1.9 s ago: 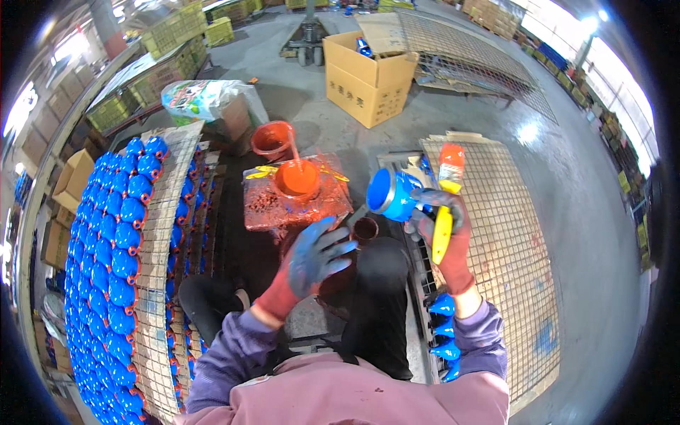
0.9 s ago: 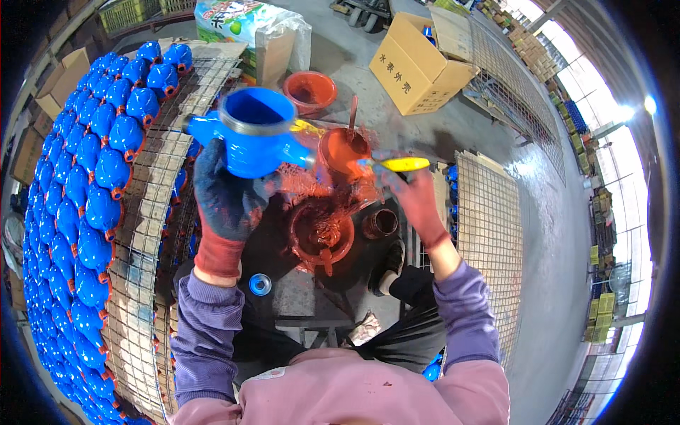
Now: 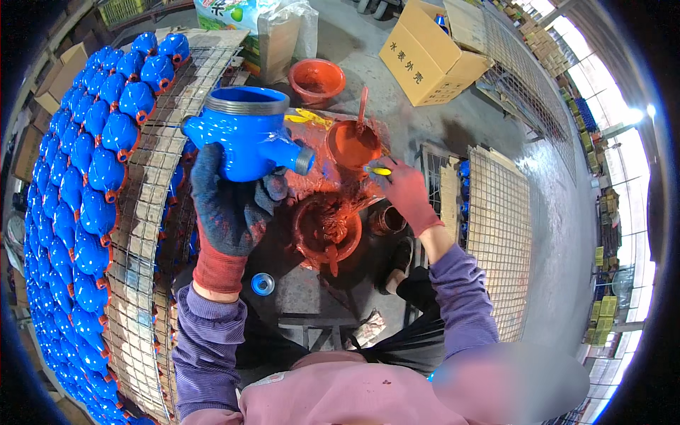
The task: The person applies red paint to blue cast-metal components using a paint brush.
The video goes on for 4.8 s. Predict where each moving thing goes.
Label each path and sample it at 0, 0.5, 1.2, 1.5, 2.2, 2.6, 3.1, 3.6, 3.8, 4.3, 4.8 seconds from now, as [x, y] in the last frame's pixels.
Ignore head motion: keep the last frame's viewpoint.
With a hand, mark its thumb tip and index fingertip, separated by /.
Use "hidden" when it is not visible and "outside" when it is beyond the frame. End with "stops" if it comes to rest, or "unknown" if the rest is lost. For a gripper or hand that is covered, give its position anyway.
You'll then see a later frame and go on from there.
yellow-handled paint brush: [374, 170] [458, 183] [494, 223] [465, 270] [452, 258] [460, 191] [425, 191] [433, 218] [451, 241] [443, 204] [450, 187]
blue cast-metal housing: [244, 136] [352, 205] [392, 264] [378, 227] [351, 213] [350, 219] [374, 254] [363, 249] [365, 239] [347, 244] [314, 183]
left hand: [197, 144]/[253, 121] [371, 253]/[335, 172] [380, 290]/[398, 231] [384, 268]/[367, 192] [302, 185]/[367, 196] [304, 191]/[363, 194] [362, 279]/[374, 223] [358, 274]/[363, 218] [368, 266]/[358, 215] [312, 214]/[372, 226] [285, 189]/[314, 157]
right hand: [376, 175]/[377, 165] [478, 183]/[460, 166] [467, 227]/[477, 212] [438, 276]/[460, 247] [437, 265]/[447, 244] [479, 194]/[460, 177] [419, 185]/[419, 194] [412, 231]/[423, 215] [425, 235]/[437, 220] [450, 200]/[440, 184] [452, 183]/[442, 173]

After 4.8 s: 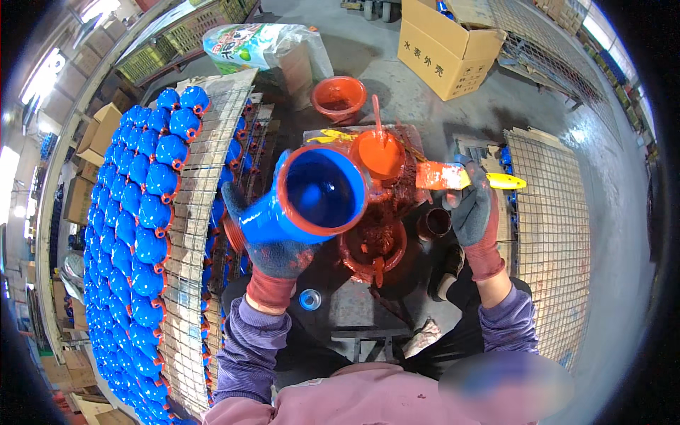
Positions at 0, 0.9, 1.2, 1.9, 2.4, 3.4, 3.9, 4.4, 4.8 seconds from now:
yellow-handled paint brush: [470, 178] [425, 197] [432, 233] [436, 204] [457, 222] [449, 243] [451, 233] [366, 330] [481, 293]
blue cast-metal housing: [308, 200] [404, 261] [386, 252] [376, 269] [379, 282] [343, 225] [309, 202] [258, 262] [171, 401]
left hand: [275, 210]/[310, 176] [397, 283]/[394, 238] [394, 273]/[381, 228] [332, 231]/[400, 237] [352, 245]/[406, 253] [300, 199]/[335, 190] [286, 180]/[315, 159] [258, 234]/[287, 199] [193, 373]/[157, 349]
right hand: [469, 173]/[459, 166] [410, 206]/[421, 204] [409, 243]/[415, 222] [454, 194]/[435, 175] [465, 214]/[456, 194] [439, 251]/[447, 226] [449, 237]/[452, 216] [367, 334]/[371, 317] [480, 295]/[485, 270]

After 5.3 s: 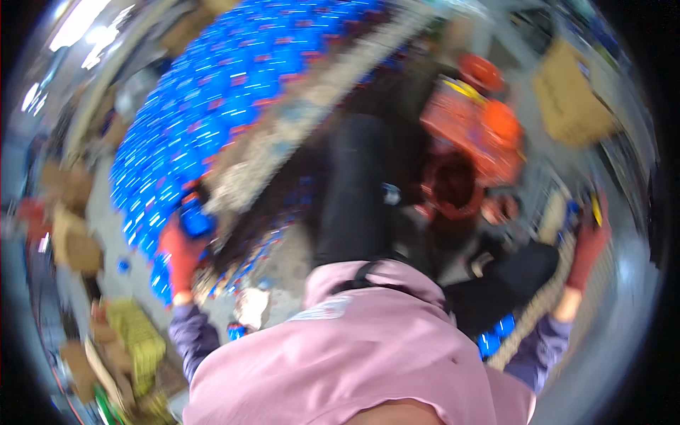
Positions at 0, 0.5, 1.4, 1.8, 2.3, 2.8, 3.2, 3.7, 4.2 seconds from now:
yellow-handled paint brush: [595, 209] [525, 283] [572, 305] [579, 184] [517, 151] [505, 129] [501, 128] [536, 137] [565, 155]
blue cast-metal housing: [194, 218] [159, 230] hidden hidden hidden [221, 190] [221, 190] [221, 190] hidden
blue cast-metal housing: hidden [502, 306] [551, 287] [510, 238] [464, 58] [420, 45] [435, 45] [476, 86] [503, 168]
left hand: [206, 234]/[178, 207] [156, 225]/[141, 204] [533, 222]/[546, 199] [519, 191]/[539, 221] [422, 36]/[463, 47] [384, 32]/[418, 35] [409, 35]/[437, 44] [483, 105]/[472, 84] [495, 189]/[510, 136]
right hand: [582, 203]/[593, 186] [514, 291]/[523, 277] [551, 306]/[561, 301] [557, 199]/[570, 184] [517, 157]/[520, 133] [502, 129]/[503, 126] [498, 129]/[500, 125] [538, 138]/[532, 132] [560, 146]/[554, 148]

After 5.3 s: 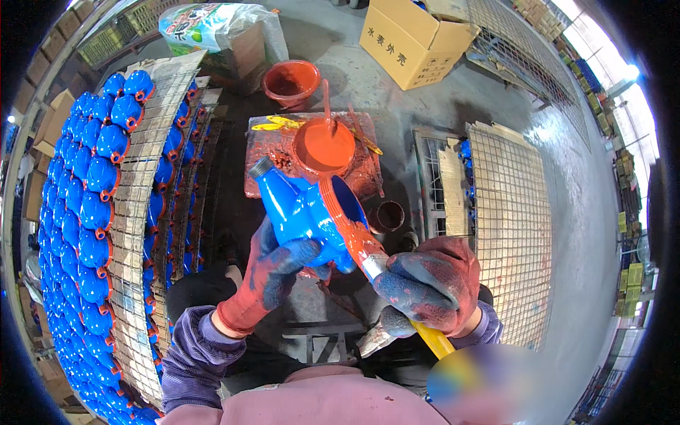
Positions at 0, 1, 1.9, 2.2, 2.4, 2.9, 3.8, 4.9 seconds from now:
yellow-handled paint brush: [402, 297] [444, 188] [407, 226] [427, 227] [426, 213] [429, 180] [384, 194] [410, 209]
blue cast-metal housing: [310, 218] [312, 235] [337, 258] [336, 260] [332, 269] [308, 231] [343, 272] [331, 259]
left hand: [306, 241]/[316, 209] [296, 256]/[313, 208] [339, 285]/[335, 225] [333, 267]/[336, 228] [296, 235]/[339, 232] [234, 209]/[301, 201] [352, 298]/[345, 236] [318, 252]/[329, 218]
right hand: [390, 306]/[390, 300] [442, 184]/[433, 165] [375, 243]/[389, 216] [409, 223]/[419, 205] [420, 208]/[422, 190] [444, 172]/[422, 161] [372, 186]/[385, 201] [409, 201]/[403, 182]

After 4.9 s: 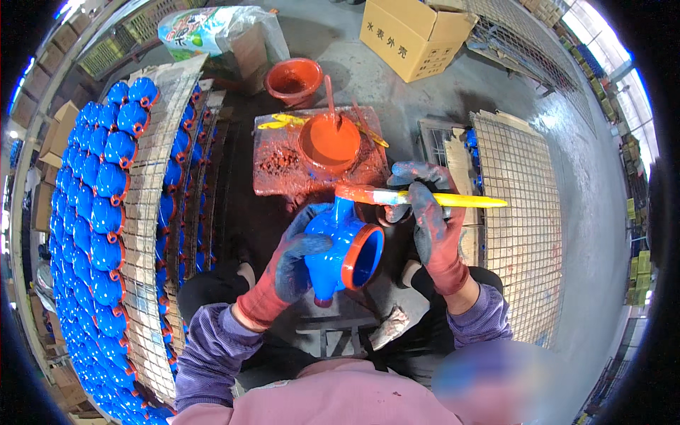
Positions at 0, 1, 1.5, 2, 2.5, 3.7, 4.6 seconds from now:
yellow-handled paint brush: [418, 198] [427, 214] [417, 236] [397, 248] [361, 267] [497, 238] [450, 309]
blue cast-metal housing: [342, 250] [328, 274] [321, 236] [293, 208] [250, 183] [148, 390] [150, 396]
left hand: [329, 242]/[338, 210] [303, 210]/[359, 230] [281, 196]/[319, 193] [242, 183]/[283, 170] [211, 175]/[252, 147] [162, 390]/[128, 382] [114, 371]/[92, 356]
right hand: [416, 189]/[409, 171] [433, 201]/[426, 186] [408, 239]/[428, 213] [394, 256]/[398, 231] [363, 273]/[358, 247] [493, 246]/[503, 216] [446, 322]/[444, 311]

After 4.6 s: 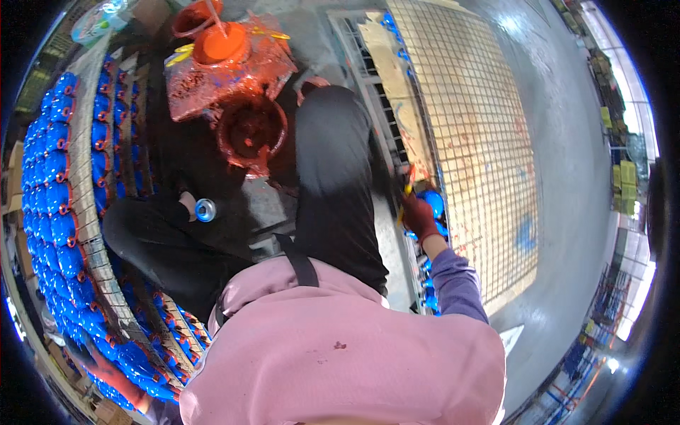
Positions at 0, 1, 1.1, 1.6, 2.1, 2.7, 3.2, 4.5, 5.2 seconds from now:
yellow-handled paint brush: [408, 191] [547, 93] [436, 7] [217, 44] [232, 41] [230, 48] outside [232, 77] [220, 62]
blue cast-metal housing: [430, 204] [355, 194] [293, 191] [68, 90] [71, 113] [91, 92] [157, 93] [180, 83] [173, 87]
left hand: [89, 339]/[70, 331] [310, 129]/[353, 108] [241, 121]/[326, 109] [37, 142]/[73, 65] [49, 149]/[87, 86] [74, 117]/[102, 85] [190, 129]/[127, 79] [207, 115]/[166, 66] [127, 91]/[189, 70]
right hand: [407, 207]/[402, 195] [478, 150]/[515, 129] [376, 97]/[392, 26] [226, 46]/[209, 27] [228, 46]/[231, 39] [234, 48]/[234, 39] outside [237, 103]/[214, 65] [221, 91]/[210, 61]

